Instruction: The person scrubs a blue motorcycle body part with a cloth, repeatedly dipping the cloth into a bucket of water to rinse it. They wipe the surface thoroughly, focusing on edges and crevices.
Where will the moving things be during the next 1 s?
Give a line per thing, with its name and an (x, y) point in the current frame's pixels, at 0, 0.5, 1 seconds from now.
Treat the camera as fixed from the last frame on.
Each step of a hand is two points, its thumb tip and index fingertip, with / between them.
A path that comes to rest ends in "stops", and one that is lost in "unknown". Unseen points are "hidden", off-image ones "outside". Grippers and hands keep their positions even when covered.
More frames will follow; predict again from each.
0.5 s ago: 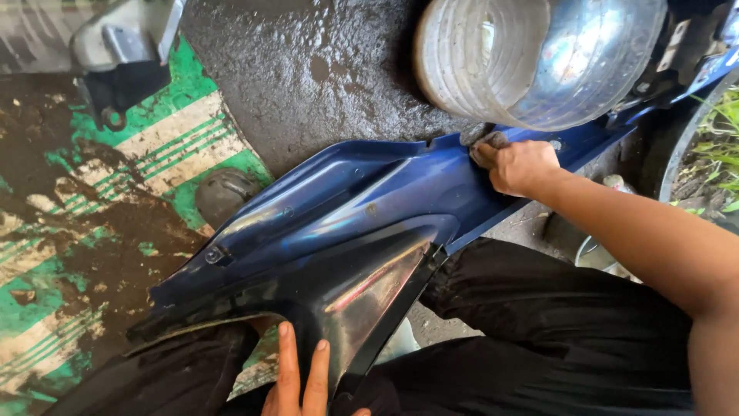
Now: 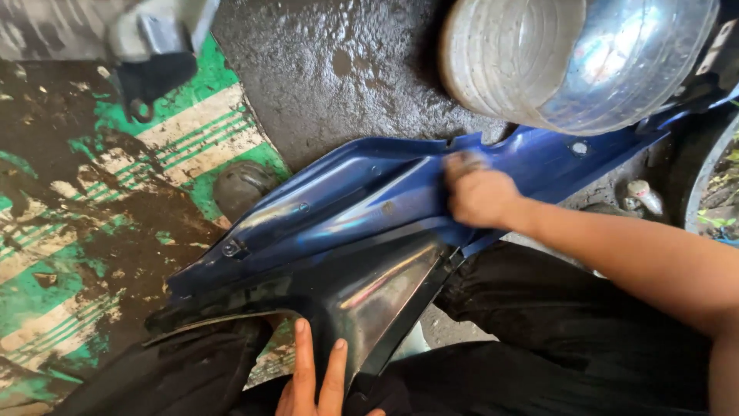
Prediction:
grey cleaning cloth: (463, 169) (485, 163) (346, 139)
right hand: (456, 199)/(454, 167) (504, 201)/(487, 163) (369, 167)/(355, 134)

